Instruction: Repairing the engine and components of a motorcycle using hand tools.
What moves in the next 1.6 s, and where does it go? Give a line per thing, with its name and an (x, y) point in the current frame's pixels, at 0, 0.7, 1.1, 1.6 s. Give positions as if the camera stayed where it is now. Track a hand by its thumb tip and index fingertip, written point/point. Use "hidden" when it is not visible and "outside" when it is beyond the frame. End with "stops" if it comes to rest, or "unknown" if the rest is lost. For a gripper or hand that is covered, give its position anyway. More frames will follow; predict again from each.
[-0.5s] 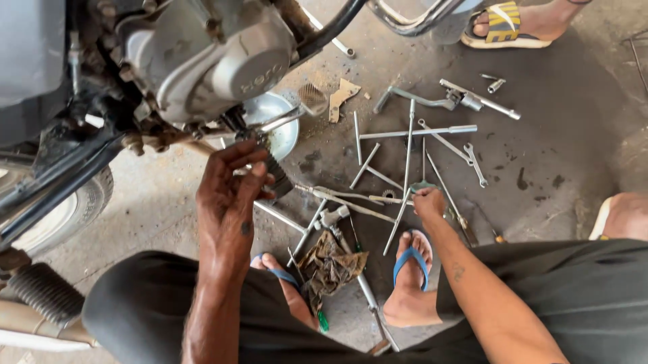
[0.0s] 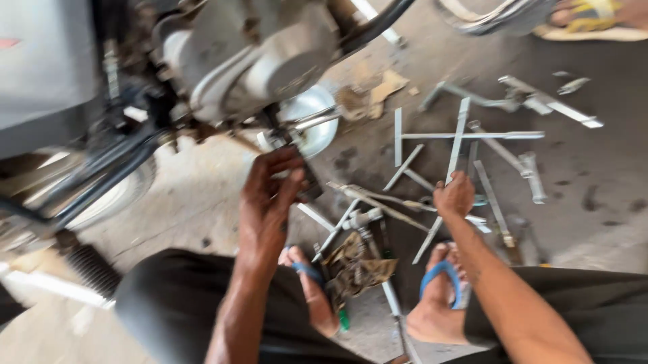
long T-handle socket wrench: (397, 201) (393, 209) (410, 223) (308, 188)
left hand: (298, 173)/(291, 152) (285, 173)/(281, 155) (342, 202)/(344, 203) (311, 118)/(336, 120)
right hand: (436, 186)/(447, 181) (411, 223)/(412, 213) (466, 175)/(461, 192) (386, 245)/(389, 194)

